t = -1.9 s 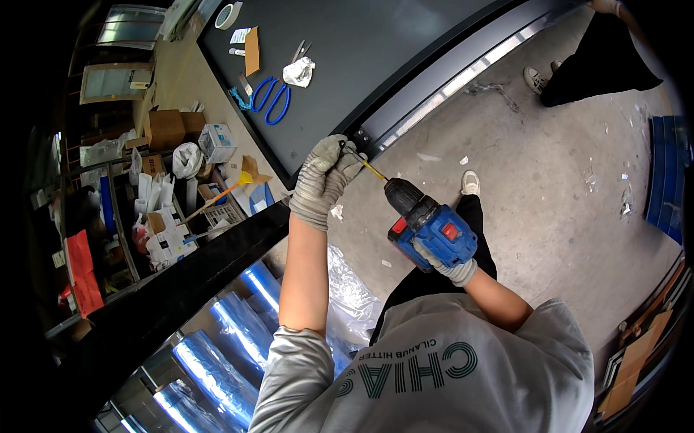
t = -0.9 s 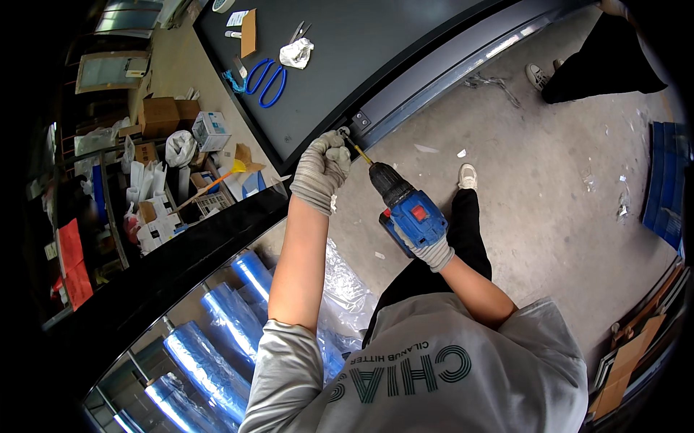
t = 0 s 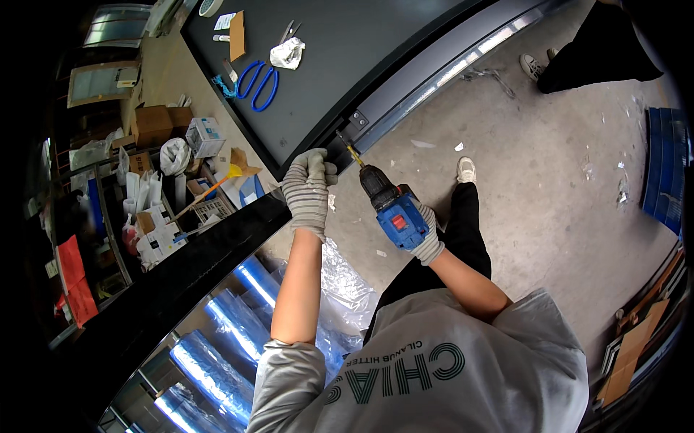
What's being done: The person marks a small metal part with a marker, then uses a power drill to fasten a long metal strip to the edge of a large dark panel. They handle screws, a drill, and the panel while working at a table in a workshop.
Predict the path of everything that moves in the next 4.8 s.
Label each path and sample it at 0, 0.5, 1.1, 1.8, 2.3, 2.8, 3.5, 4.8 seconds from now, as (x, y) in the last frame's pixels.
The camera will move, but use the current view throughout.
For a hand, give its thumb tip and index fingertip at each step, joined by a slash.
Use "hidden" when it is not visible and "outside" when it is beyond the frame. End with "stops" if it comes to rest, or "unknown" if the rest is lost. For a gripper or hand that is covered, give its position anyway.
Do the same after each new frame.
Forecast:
blue cordless power drill: (395, 213) (406, 209) (403, 208) (424, 204) (556, 270) (583, 222) (610, 185) (637, 117)
left hand: (323, 152)/(324, 152) (324, 152)/(303, 136) (325, 150)/(303, 136) (318, 149)/(301, 132) (314, 149)/(296, 132) (350, 120)/(331, 100) (569, 3)/outside outside
right hand: (403, 201)/(392, 198) (382, 226)/(384, 212) (379, 224)/(383, 214) (405, 225)/(407, 205) (542, 274)/(547, 268) (578, 230)/(575, 223) (617, 194)/(615, 182) (643, 119)/(636, 117)

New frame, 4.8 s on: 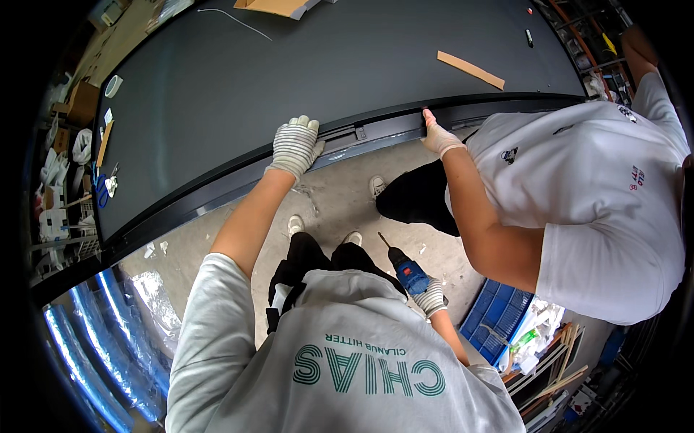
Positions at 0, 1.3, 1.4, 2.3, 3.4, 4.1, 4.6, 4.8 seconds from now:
blue cordless power drill: (409, 273) (405, 275) (405, 277) (356, 291) (352, 272) (363, 265) (353, 251) (352, 247)
small dark screw: hidden (296, 121) (296, 121) hidden (289, 120) (319, 154) (325, 159) (325, 159)
left hand: (319, 143)/(312, 129) (298, 133)/(293, 127) (286, 131)/(283, 125) (292, 122)/(286, 119) (284, 122)/(285, 119) (312, 149)/(321, 156) (319, 152)/(323, 159) (320, 153)/(324, 159)
right hand: (414, 277)/(408, 272) (408, 276)/(404, 277) (407, 278)/(403, 278) (351, 294)/(355, 286) (344, 275)/(346, 262) (342, 266)/(350, 256) (344, 257)/(352, 246) (344, 252)/(352, 239)

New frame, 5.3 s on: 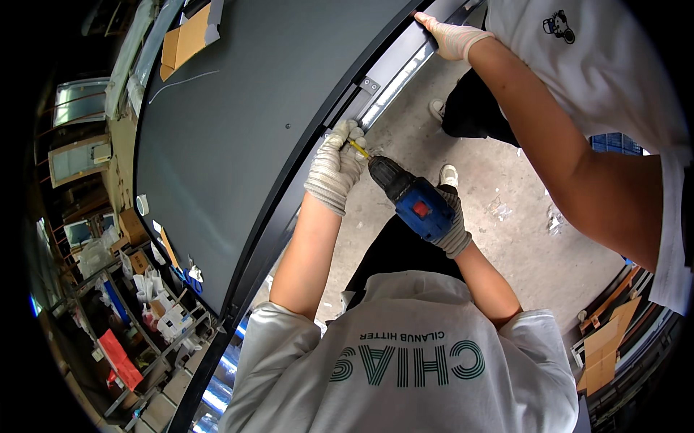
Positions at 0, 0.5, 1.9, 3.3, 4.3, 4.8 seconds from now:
blue cordless power drill: (416, 201) (414, 199) (410, 185) (408, 184) (407, 187) (417, 193)
small dark screw: (343, 135) (335, 127) (338, 119) hidden hidden hidden
left hand: (343, 121)/(351, 122) (324, 117)/(347, 121) (318, 125)/(350, 113) (332, 123)/(316, 115) (332, 121)/(316, 114) (290, 133)/(282, 124)
right hand: (432, 189)/(421, 186) (430, 187)/(420, 183) (433, 177)/(406, 169) (390, 205)/(389, 192) (388, 204)/(389, 191) (399, 209)/(400, 193)

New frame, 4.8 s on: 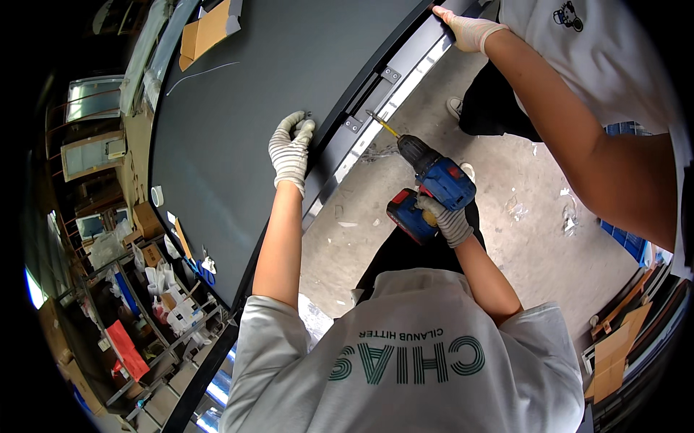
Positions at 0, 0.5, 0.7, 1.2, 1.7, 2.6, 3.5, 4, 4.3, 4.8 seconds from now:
blue cordless power drill: (437, 184) (446, 197) (448, 194) (446, 190) (447, 170) (445, 159) (445, 159) (448, 159) (446, 159) (488, 230)
small dark screw: (308, 114) (335, 117) (353, 114) (367, 120) (374, 93) (371, 91) hidden hidden hidden hidden
left hand: (311, 122)/(303, 113) (326, 117)/(332, 111) (343, 116)/(353, 112) (359, 109)/(364, 111) (357, 95)/(374, 91) (353, 110)/(338, 92) (360, 109)/(341, 96) (361, 109)/(342, 96) (358, 109)/(342, 95) (352, 105)/(336, 92)
right hand: (419, 200)/(420, 184) (419, 216)/(421, 200) (428, 209)/(431, 190) (441, 211)/(435, 183) (429, 189)/(436, 163) (428, 178)/(430, 160) (428, 181)/(424, 168) (428, 179)/(428, 164) (426, 181)/(425, 166) (487, 244)/(491, 233)

